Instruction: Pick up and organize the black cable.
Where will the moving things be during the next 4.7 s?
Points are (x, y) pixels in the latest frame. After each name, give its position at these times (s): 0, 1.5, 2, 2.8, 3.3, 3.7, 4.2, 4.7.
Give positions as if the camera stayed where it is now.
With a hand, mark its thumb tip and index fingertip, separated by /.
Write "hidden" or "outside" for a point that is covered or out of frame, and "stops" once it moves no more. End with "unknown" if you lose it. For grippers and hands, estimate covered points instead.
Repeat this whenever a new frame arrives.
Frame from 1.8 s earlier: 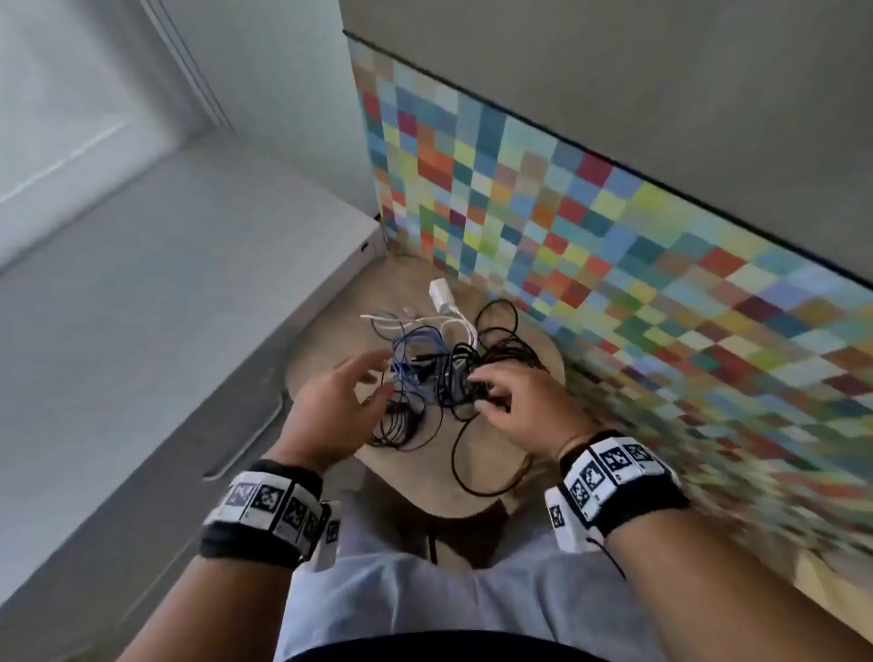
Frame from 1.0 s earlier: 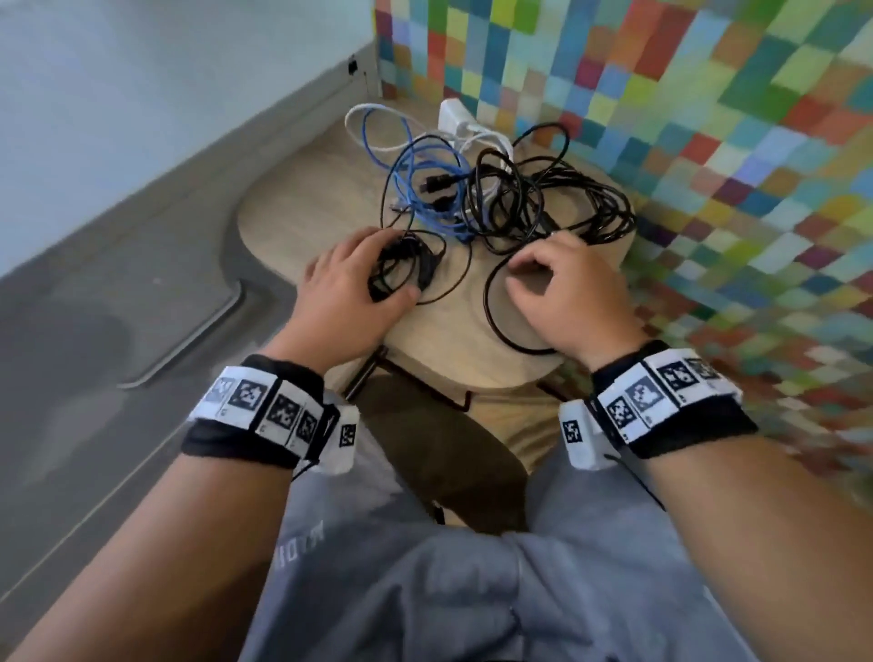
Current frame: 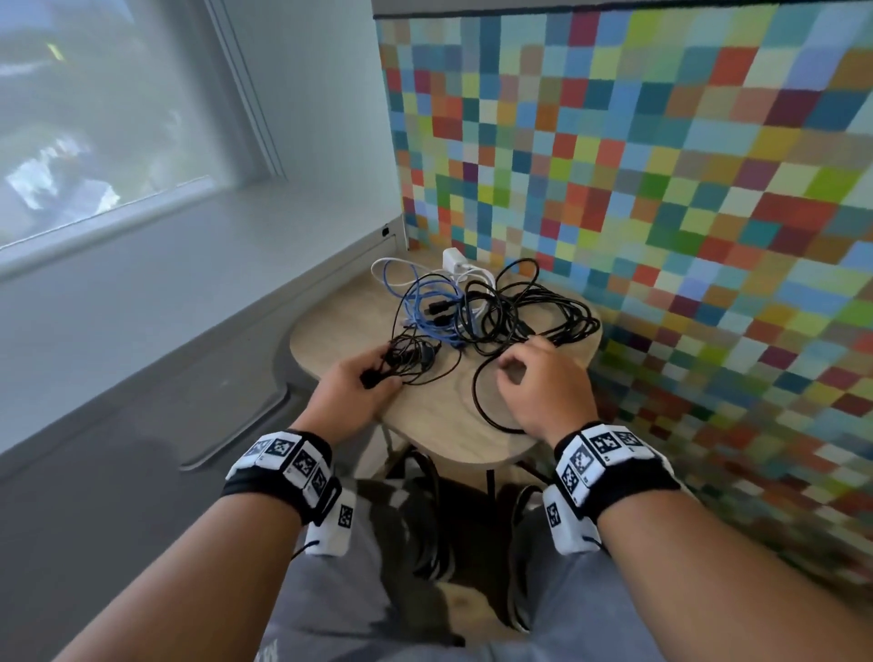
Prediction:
thin black cable: (406, 358) (235, 289) (407, 369) (515, 409) (553, 257) (514, 251) (400, 229) (344, 223)
left hand: (401, 380)/(400, 375) (210, 306)/(222, 311) (395, 365)/(405, 370) (465, 414)/(473, 416) (502, 263)/(508, 258) (453, 250)/(475, 245) (387, 240)/(398, 249) (347, 218)/(350, 234)
right hand: (496, 369)/(498, 369) (456, 416)/(453, 403) (452, 424)/(462, 368) (558, 441)/(535, 420) (610, 265)/(583, 272) (588, 262)/(561, 261) (466, 231)/(456, 263) (420, 234)/(399, 250)

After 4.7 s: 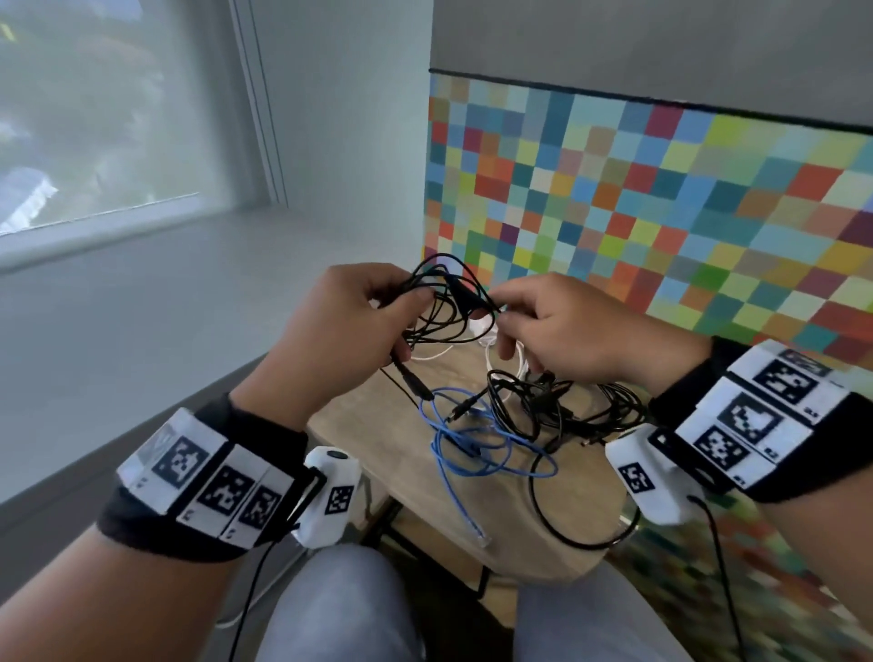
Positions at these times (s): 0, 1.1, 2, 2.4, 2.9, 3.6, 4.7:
thin black cable: (443, 300) (449, 203) (486, 138) (533, 368) (531, 485) (540, 512) (542, 571)
left hand: (427, 287)/(428, 304) (429, 198)/(435, 196) (471, 99)/(479, 91) (497, 353)/(508, 323) (499, 471)/(500, 457) (533, 500)/(526, 455) (517, 503)/(522, 516)
right hand: (501, 311)/(475, 326) (445, 84)/(435, 92) (481, 158)/(473, 138) (548, 398)/(551, 330) (551, 531)/(556, 485) (558, 507)/(551, 486) (558, 543)/(549, 534)

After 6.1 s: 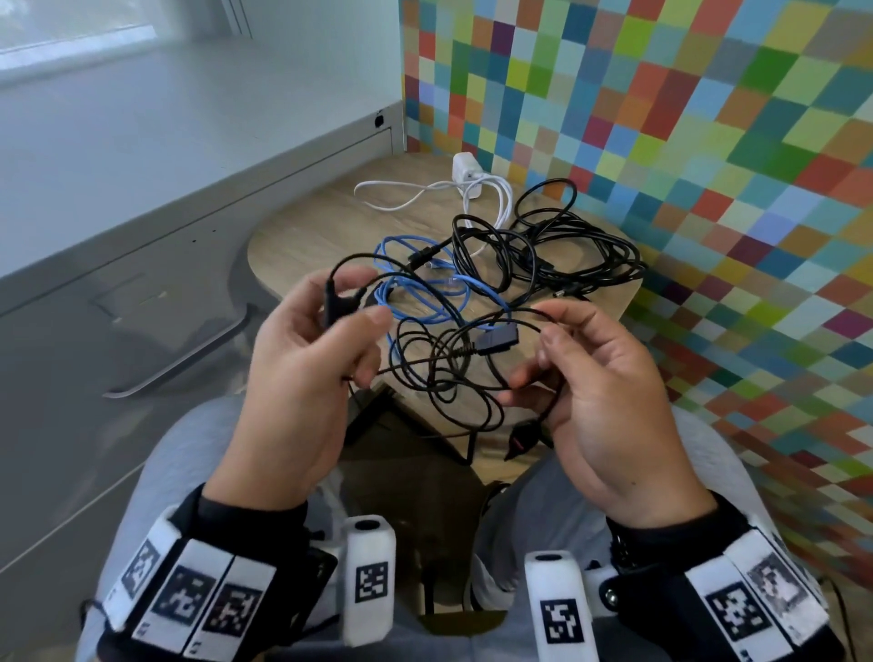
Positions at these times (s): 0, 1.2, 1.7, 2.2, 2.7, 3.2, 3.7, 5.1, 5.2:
thin black cable: (443, 355) (421, 380) (471, 368) (473, 339) (482, 338) (479, 333) (474, 329) (486, 334) (488, 330)
left hand: (377, 315)/(369, 286) (403, 355)/(368, 232) (435, 352)/(449, 346) (310, 282)/(333, 307) (414, 325)/(384, 363) (487, 364)/(457, 365) (455, 346)/(440, 361) (488, 420)/(470, 386) (470, 376)/(469, 370)
right hand: (543, 331)/(534, 313) (443, 444)/(461, 394) (510, 352)/(507, 348) (548, 330)/(548, 324) (545, 329)/(547, 325) (528, 344)/(527, 332) (512, 346)/(522, 329) (544, 331)/(547, 309) (550, 329)/(550, 307)

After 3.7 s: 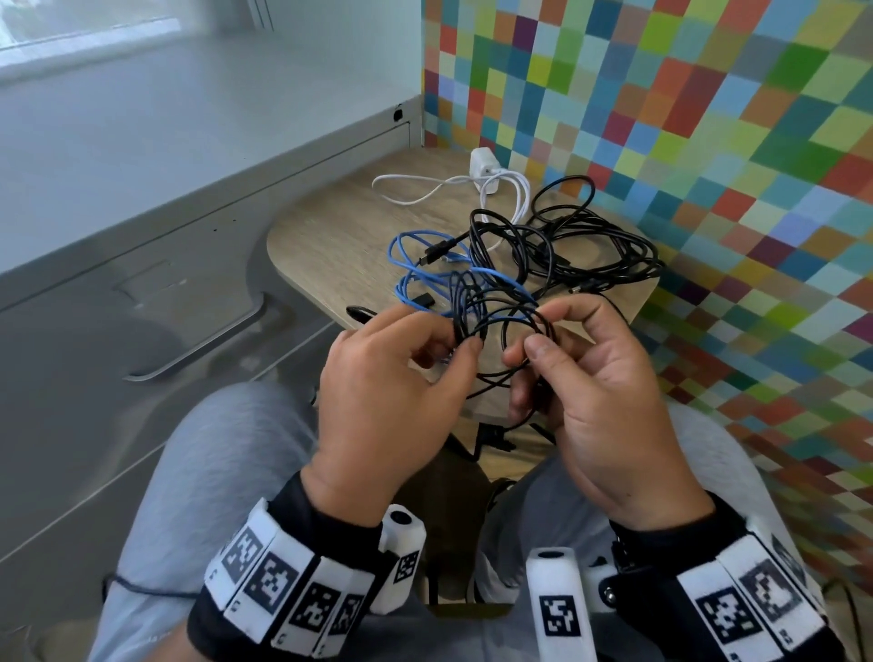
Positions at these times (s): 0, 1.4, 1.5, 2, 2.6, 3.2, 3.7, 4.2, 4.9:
thin black cable: (491, 321) (502, 327) (505, 322) (472, 310) (491, 324) (501, 337) (482, 336) (485, 348) (462, 350)
left hand: (472, 337)/(457, 352) (503, 410)/(485, 378) (487, 367)/(485, 362) (354, 276)/(388, 301) (419, 310)/(417, 310) (479, 364)/(486, 330) (450, 320)/(459, 300) (460, 330)/(481, 307) (429, 312)/(428, 316)
right hand: (529, 339)/(539, 322) (561, 325)/(565, 303) (567, 323)/(568, 301) (568, 324)/(572, 287) (572, 317)/(542, 305) (548, 329)/(517, 325) (517, 351)/(522, 306) (513, 347)/(514, 316) (555, 329)/(557, 325)

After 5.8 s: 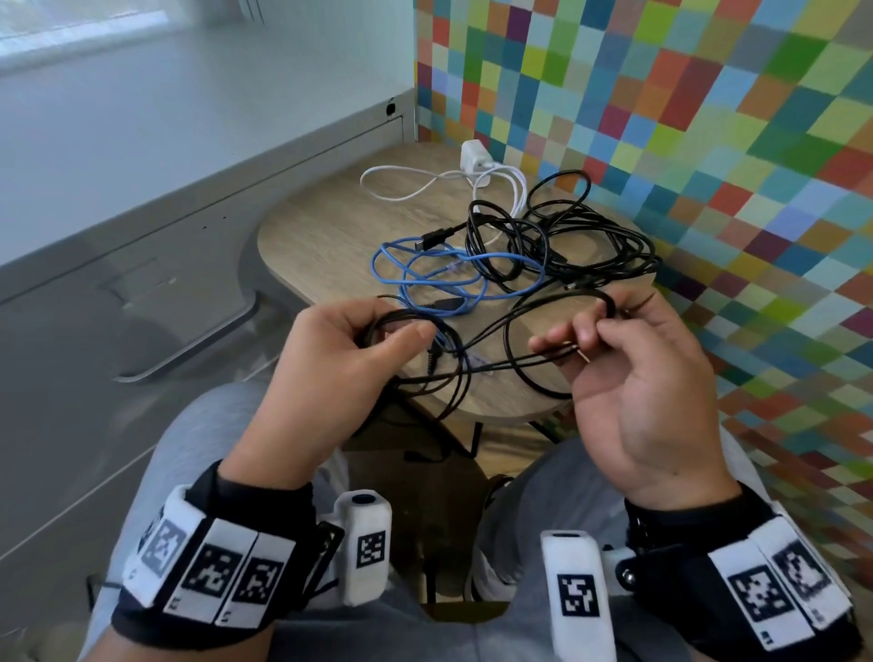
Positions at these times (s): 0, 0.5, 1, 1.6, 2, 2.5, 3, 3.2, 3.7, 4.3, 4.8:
thin black cable: (443, 358) (397, 322) (434, 332) (458, 354) (453, 352) (407, 317) (438, 331) (447, 343) (409, 332) (455, 346) (391, 314)
left hand: (430, 318)/(426, 343) (320, 267)/(334, 294) (403, 292)/(410, 314) (447, 329)/(448, 332) (428, 313)/(435, 325) (332, 266)/(344, 284) (420, 302)/(429, 309) (434, 309)/(444, 314) (316, 264)/(337, 286) (379, 296)/(420, 286) (274, 274)/(294, 292)
right hand: (588, 324)/(596, 309) (628, 298)/(608, 330) (512, 351)/(575, 242) (534, 342)/(536, 267) (538, 322)/(528, 305) (634, 294)/(636, 260) (470, 363)/(474, 296) (481, 359)/(483, 330) (671, 290)/(682, 275) (578, 323)/(539, 300) (486, 364)/(514, 390)

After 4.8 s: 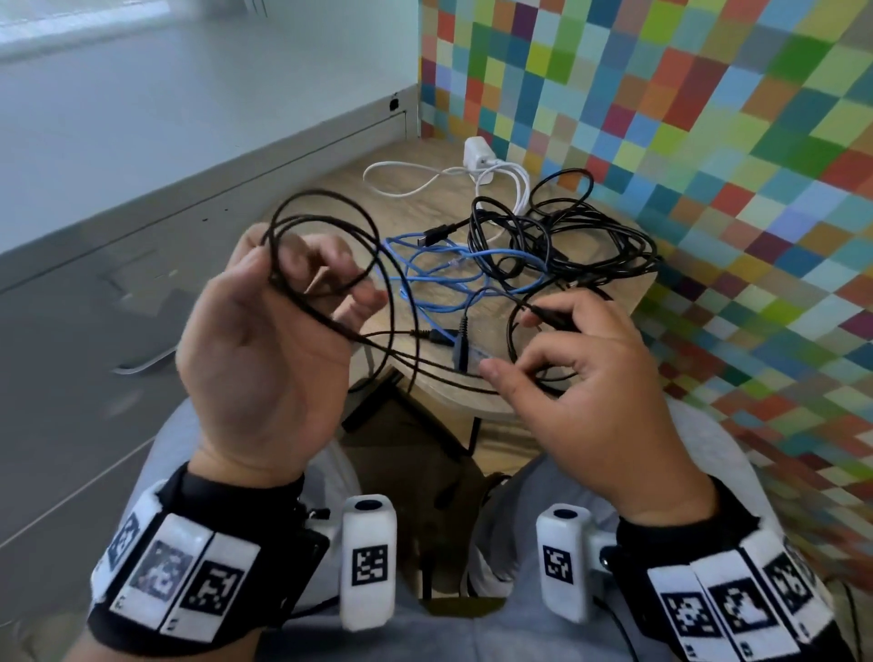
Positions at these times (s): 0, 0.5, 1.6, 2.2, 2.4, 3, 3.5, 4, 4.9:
thin black cable: (396, 307) (521, 359) (513, 375) (509, 393) (497, 381) (456, 273) (466, 379) (419, 291) (465, 358)
left hand: (279, 264)/(298, 283) (321, 266)/(333, 342) (433, 340)/(443, 328) (441, 333)/(470, 308) (453, 321)/(472, 344) (320, 245)/(358, 277) (456, 338)/(488, 388) (305, 250)/(320, 278) (441, 346)/(413, 398)
right hand: (489, 359)/(516, 386) (637, 286)/(611, 348) (621, 299)/(590, 362) (572, 309)/(557, 380) (554, 319)/(535, 370) (537, 335)/(520, 337) (488, 371)/(480, 358) (499, 359)/(493, 352) (542, 341)/(527, 328)

